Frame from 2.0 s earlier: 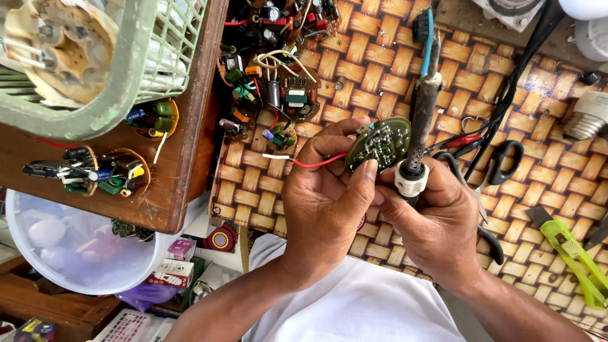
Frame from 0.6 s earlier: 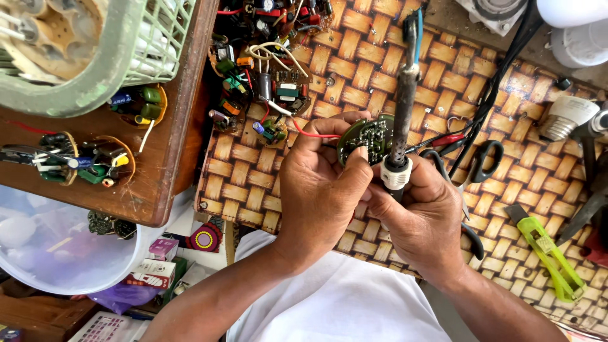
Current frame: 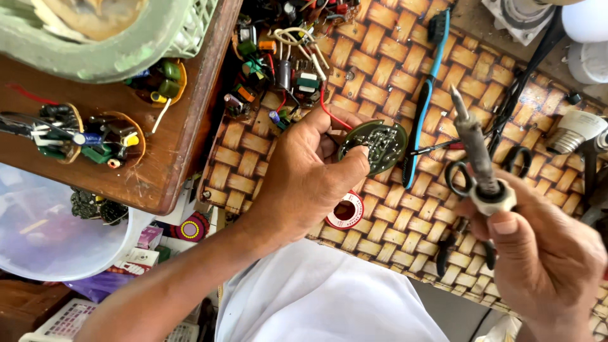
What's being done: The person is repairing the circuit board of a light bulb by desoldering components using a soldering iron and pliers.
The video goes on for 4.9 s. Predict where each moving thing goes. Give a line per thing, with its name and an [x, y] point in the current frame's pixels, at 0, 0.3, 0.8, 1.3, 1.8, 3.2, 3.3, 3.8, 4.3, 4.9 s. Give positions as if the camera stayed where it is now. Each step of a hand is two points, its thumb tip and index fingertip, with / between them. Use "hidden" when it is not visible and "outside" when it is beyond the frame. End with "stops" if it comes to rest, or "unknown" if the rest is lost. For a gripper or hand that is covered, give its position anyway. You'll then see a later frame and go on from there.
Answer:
round green circuit board with red wire: [374, 148] [364, 156] stops
soldering iron: [492, 195] [506, 182] [496, 190] [487, 191] [485, 192] [482, 193] stops
left hand: [361, 155]/[364, 137] [358, 161]/[361, 153] [358, 159]/[354, 156] [357, 160]/[357, 155] [355, 160]/[354, 157] [353, 159]/[353, 154] [353, 158]/[351, 153] [353, 156]/[354, 151] stops
right hand: [498, 216]/[487, 173] [493, 206]/[511, 155] [475, 211]/[493, 173] [464, 205]/[484, 176] [463, 207]/[481, 176] [460, 214]/[477, 177] [457, 213]/[476, 179] [457, 209]/[473, 175] [457, 206]/[470, 174] [456, 203]/[470, 174]

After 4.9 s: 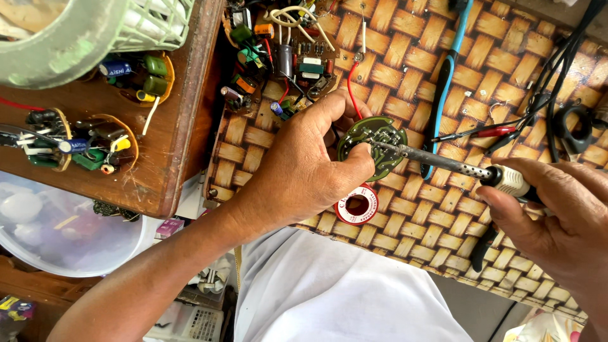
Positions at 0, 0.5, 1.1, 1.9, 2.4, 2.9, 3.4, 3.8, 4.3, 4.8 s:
round green circuit board with red wire: [372, 148] [372, 148] [372, 148] [373, 148] [376, 143] [381, 130] [405, 119] [416, 124] [428, 137] [430, 136]
soldering iron: [508, 181] [509, 181] [508, 180] [508, 182] [509, 182] [478, 172] [415, 159] [487, 146] [505, 136] [530, 127]
left hand: [361, 148]/[363, 139] [360, 146]/[361, 141] [363, 147]/[362, 141] [365, 149]/[366, 141] [366, 144]/[368, 134] [373, 143]/[368, 113] [408, 139]/[394, 115] [382, 139]/[383, 112] [395, 160]/[407, 130] [394, 219]/[386, 130]
right hand: [483, 194]/[498, 162] [484, 197]/[498, 163] [483, 200]/[502, 163] [479, 202]/[503, 165] [482, 202]/[503, 163] [439, 183]/[461, 193] [390, 175]/[400, 167] [444, 159]/[454, 149] [456, 157]/[464, 143] [472, 155]/[488, 147]

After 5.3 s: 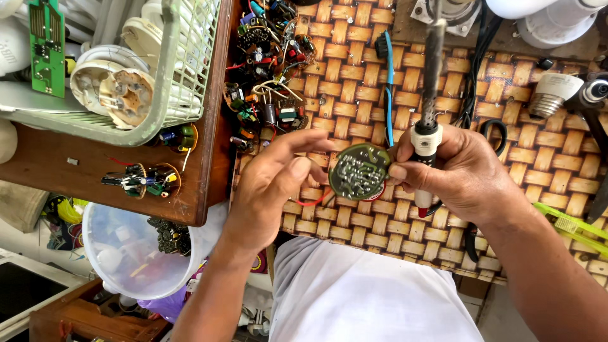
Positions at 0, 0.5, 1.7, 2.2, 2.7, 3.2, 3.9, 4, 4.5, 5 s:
round green circuit board with red wire: [360, 172] [351, 187] [284, 167] [285, 169] [294, 164] [319, 147] [308, 140] [302, 143] [295, 167] [321, 177]
soldering iron: [426, 138] [405, 139] [380, 86] [396, 90] [404, 92] [395, 99] [506, 118] [451, 110] [370, 47] [371, 50]
blue and black toothbrush: [389, 95] [389, 95] [389, 95] [389, 95] [380, 106] [370, 95] [507, 58] [498, 99] stops
left hand: [302, 164]/[324, 134] [330, 181]/[365, 156] [284, 180]/[282, 139] [284, 182]/[282, 141] [292, 177]/[293, 137] [317, 157]/[315, 118] [305, 154]/[300, 110] [301, 158]/[295, 112] [291, 185]/[291, 135] [319, 197]/[305, 145]
right hand: [395, 173]/[401, 163] [382, 178]/[386, 168] [359, 109]/[378, 126] [374, 111]/[377, 92] [383, 116]/[414, 110] [377, 126]/[409, 129] [481, 129]/[504, 132] [439, 130]/[450, 139] [363, 64]/[379, 29] [360, 182]/[365, 173]

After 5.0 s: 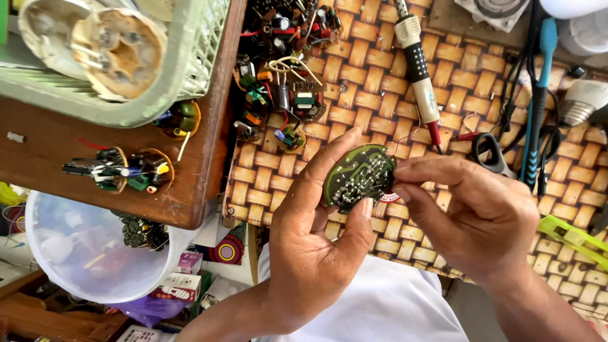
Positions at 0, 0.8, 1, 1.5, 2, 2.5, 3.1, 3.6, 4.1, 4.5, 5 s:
round green circuit board with red wire: [359, 177] [371, 182] [373, 182] [410, 167] [500, 182] [468, 192] [415, 189] [393, 183] stops
black-handled needle-nose pliers: [511, 250] [511, 250] [511, 250] [514, 230] [517, 218] [546, 273] [495, 232] [457, 224] [448, 223] [447, 215] [436, 212]
left hand: [366, 203]/[350, 138] [377, 195]/[364, 151] [376, 193]/[369, 152] [419, 184]/[404, 134] [503, 198]/[504, 151] [470, 211]/[469, 160] [418, 205]/[414, 156] [397, 200]/[392, 151] stops
right hand: [399, 185]/[406, 175] [394, 190]/[404, 183] [396, 188]/[406, 183] [483, 177]/[486, 178] [521, 238]/[538, 227] [548, 282]/[555, 288] [481, 271]/[482, 265] [446, 236]/[447, 224] [451, 227]/[454, 219] [444, 227]/[459, 231] [436, 224]/[448, 225]

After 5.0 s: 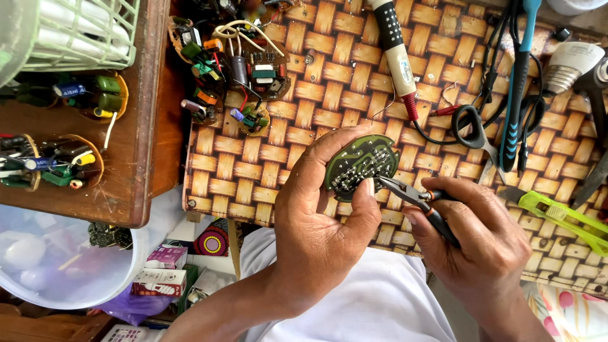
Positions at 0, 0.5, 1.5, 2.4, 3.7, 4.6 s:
black-handled needle-nose pliers: [416, 197] [415, 198] [413, 199] [403, 195] [410, 193] [420, 199]
left hand: [367, 183]/[359, 130] [366, 184]/[362, 130] [363, 180]/[360, 136] [359, 179]/[347, 135] [360, 177]/[354, 142] [359, 177]/[349, 138]
right hand: [415, 209]/[428, 210] [416, 210]/[428, 218] [413, 210]/[437, 227] [401, 208]/[432, 225] [411, 207]/[453, 225] [418, 212]/[443, 222]

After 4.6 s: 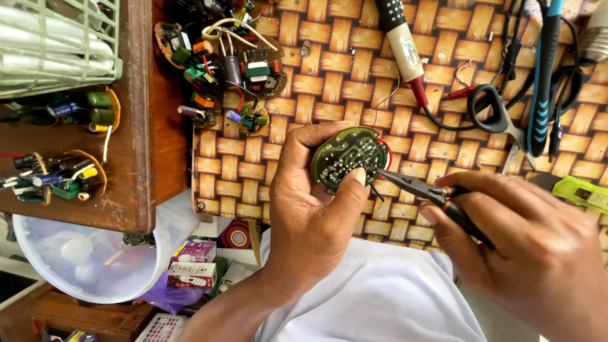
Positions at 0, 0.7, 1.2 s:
black-handled needle-nose pliers: [429, 193] [416, 199] [453, 186]
right hand: [428, 207]/[457, 216] [414, 216]/[444, 226] [449, 193]/[467, 208]

